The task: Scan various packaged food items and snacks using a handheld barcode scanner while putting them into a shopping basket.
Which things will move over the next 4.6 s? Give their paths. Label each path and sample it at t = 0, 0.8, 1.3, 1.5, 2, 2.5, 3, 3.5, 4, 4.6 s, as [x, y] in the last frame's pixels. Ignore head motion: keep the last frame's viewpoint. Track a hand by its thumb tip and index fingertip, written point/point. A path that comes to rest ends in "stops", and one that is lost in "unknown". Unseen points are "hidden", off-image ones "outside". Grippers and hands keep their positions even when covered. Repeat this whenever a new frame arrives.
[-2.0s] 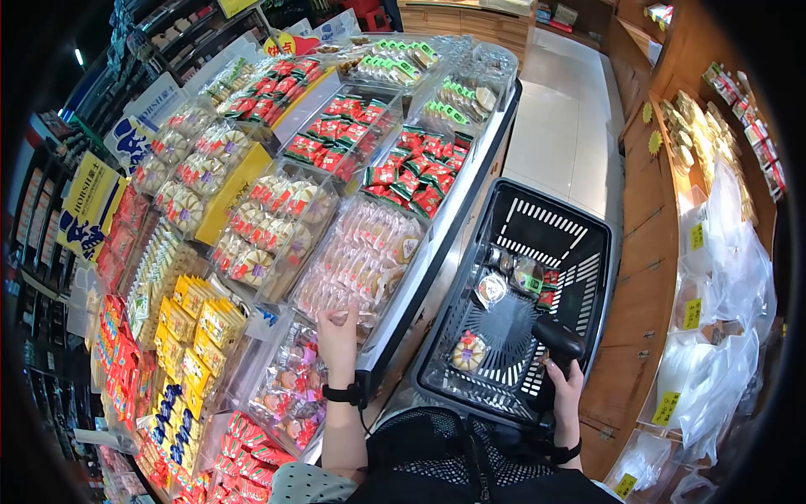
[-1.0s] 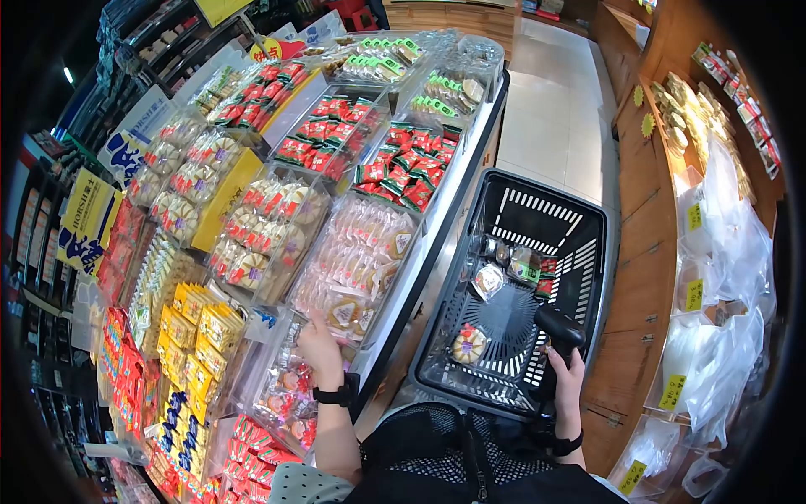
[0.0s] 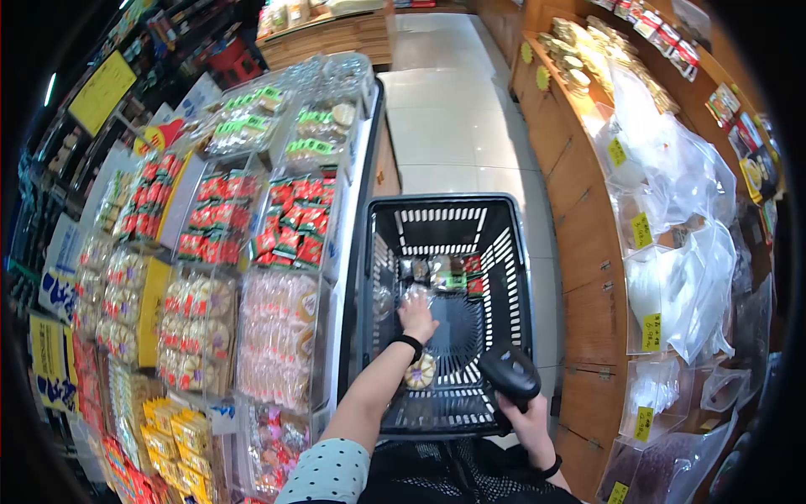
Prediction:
black handheld barcode scanner: [510, 373] [537, 355] [458, 388] [417, 393] [438, 377] [438, 368] [455, 353] [457, 362] [517, 349] [533, 351]
pale pink wrapped cake: [417, 297] [440, 305] [371, 360] [344, 368] [292, 365] [298, 342] stops
left hand: [436, 320]/[416, 285] [446, 303]/[445, 303] [393, 396]/[361, 336] [358, 406]/[313, 346] [298, 375]/[253, 362] [296, 352]/[268, 339] [288, 348]/[267, 333] [304, 340]/[277, 321] [448, 378]/[437, 352] [432, 369]/[408, 337]
right hand: [498, 398]/[506, 380] [529, 373]/[523, 363] [468, 413]/[449, 399] [427, 420]/[416, 409] [441, 402]/[435, 388] [440, 395]/[435, 380] [456, 376]/[451, 364] [463, 380]/[454, 373] [517, 363]/[510, 357] [530, 370]/[526, 364]

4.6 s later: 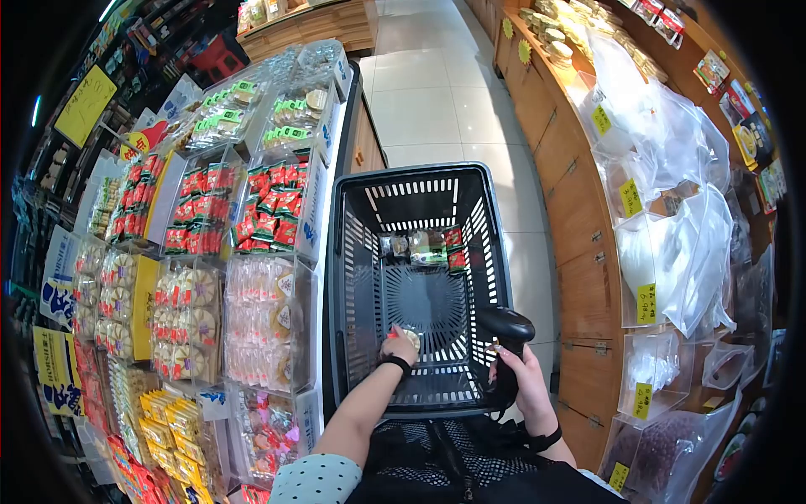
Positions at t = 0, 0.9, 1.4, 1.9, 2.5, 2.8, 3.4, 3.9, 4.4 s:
black handheld barcode scanner: [505, 328] [410, 390] [404, 382] [405, 369] [429, 361] [436, 344] [499, 355] [511, 341] [512, 348]
round flower-shaped pastry in clear wrapper: [405, 340] [343, 375] [224, 392] [156, 385] [162, 375] [168, 390] hidden hidden hidden
round flower-shaped pastry in clear wrapper: hidden hidden [399, 359] [399, 359] [399, 359] [399, 359] [406, 344] stops
left hand: [416, 350]/[391, 319] [363, 408]/[345, 331] [254, 401]/[213, 355] [180, 380]/[144, 365] [180, 373]/[165, 362] [201, 343]/[189, 326] [412, 344]/[389, 321] [416, 347]/[413, 324] [420, 342]/[386, 313]
right hand: [501, 347]/[498, 341] [409, 420]/[403, 417] [407, 399]/[399, 405] [407, 380]/[401, 388] [429, 370]/[421, 379] [435, 355]/[425, 363] [483, 380]/[477, 373] [494, 364]/[488, 358] [494, 368]/[490, 361]

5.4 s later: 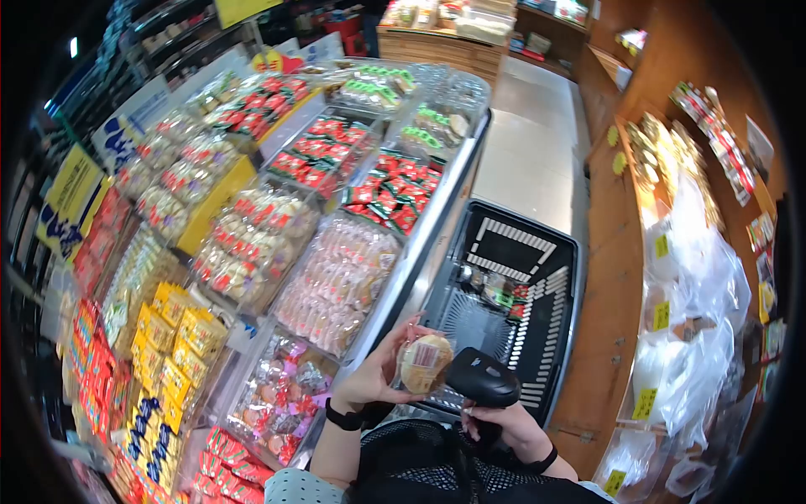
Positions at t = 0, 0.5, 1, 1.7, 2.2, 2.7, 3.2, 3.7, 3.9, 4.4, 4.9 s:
black handheld barcode scanner: [482, 379] [491, 365] [537, 359] [535, 338] [572, 366] [590, 373] [596, 358] [565, 389] [571, 402] [658, 386] [637, 279]
round flower-shaped pastry in clear wrapper: [424, 359] [233, 278] [238, 264] [273, 260] hidden hidden hidden hidden hidden hidden hidden
flat round cake in clear packet with green label: [499, 291] [499, 291] [499, 291] [499, 291] [499, 291] [499, 283] [526, 281] [497, 348] [516, 359] [596, 337] [572, 295]
left hand: [421, 400]/[420, 310] [259, 297]/[220, 249] [242, 285]/[228, 248] [349, 259]/[349, 236] [498, 302]/[509, 279] [497, 289]/[497, 285] [536, 291]/[532, 293] [489, 356]/[494, 352] [517, 374]/[519, 370] [617, 349]/[616, 344] [594, 297]/[592, 304]
right hand: [471, 410]/[465, 404] [481, 388]/[474, 384] [525, 373]/[518, 371] [522, 353]/[517, 351] [554, 377]/[552, 373] [577, 383]/[572, 380] [584, 370]/[579, 366] [547, 407]/[543, 398] [558, 420]/[556, 411] [650, 397]/[646, 392] [634, 290]/[628, 290]

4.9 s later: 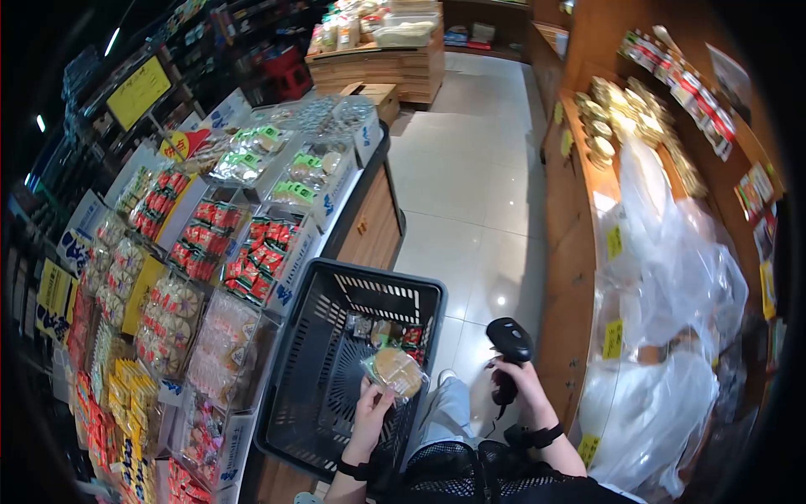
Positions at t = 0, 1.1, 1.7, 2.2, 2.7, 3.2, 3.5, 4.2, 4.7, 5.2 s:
black handheld barcode scanner: [509, 343] [450, 170] [438, 141] [378, 180] [355, 201] [334, 201] [315, 199] [326, 160] [339, 124] [334, 128]
flat round cake in clear packet with green label: [395, 372] [356, 207] [303, 184] [320, 197] [320, 197] [320, 197] [320, 197] [320, 197] hidden hidden
flat round cake in clear packet with green label: [385, 334] hidden hidden hidden [395, 342] [317, 347] [292, 297] [305, 207] [304, 173] [308, 182]
left hand: [392, 388]/[395, 394] [377, 186]/[379, 189] [319, 165]/[320, 173] [266, 232]/[273, 234] [390, 341]/[374, 367] [324, 341]/[316, 342] [305, 295]/[295, 288] [306, 205]/[299, 198] [296, 166]/[289, 174] [316, 165]/[314, 168]
right hand: [498, 360]/[493, 359] [450, 181]/[450, 179] [437, 148]/[438, 150] [387, 182]/[386, 181] [367, 202]/[366, 200] [347, 204]/[344, 203] [330, 199]/[312, 208] [338, 157]/[328, 164] [347, 127]/[345, 130] [341, 127]/[341, 132]

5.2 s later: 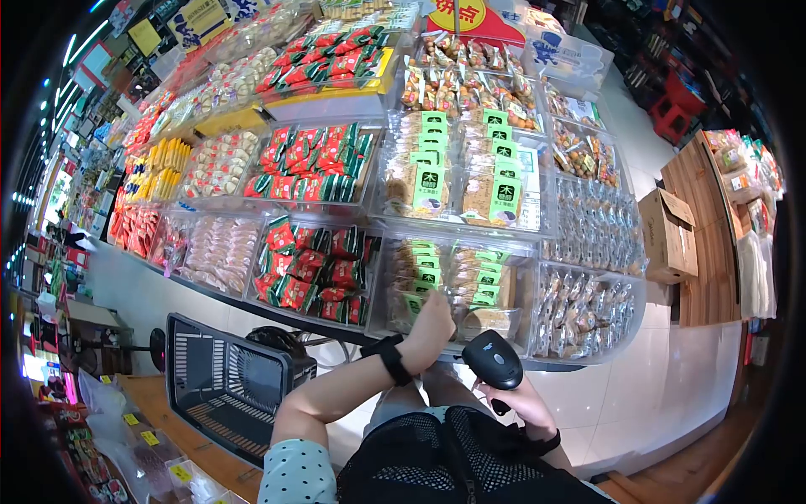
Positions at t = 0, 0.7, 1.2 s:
black handheld barcode scanner: [492, 362] [429, 371] [317, 378]
flat round cake in clear packet with green label: [417, 306] [420, 326] [420, 326]
left hand: [433, 325]/[431, 320] [336, 382]/[331, 365] [245, 396]/[232, 383]
right hand: [481, 386]/[480, 379] [420, 398]/[419, 383] [315, 402]/[319, 392]

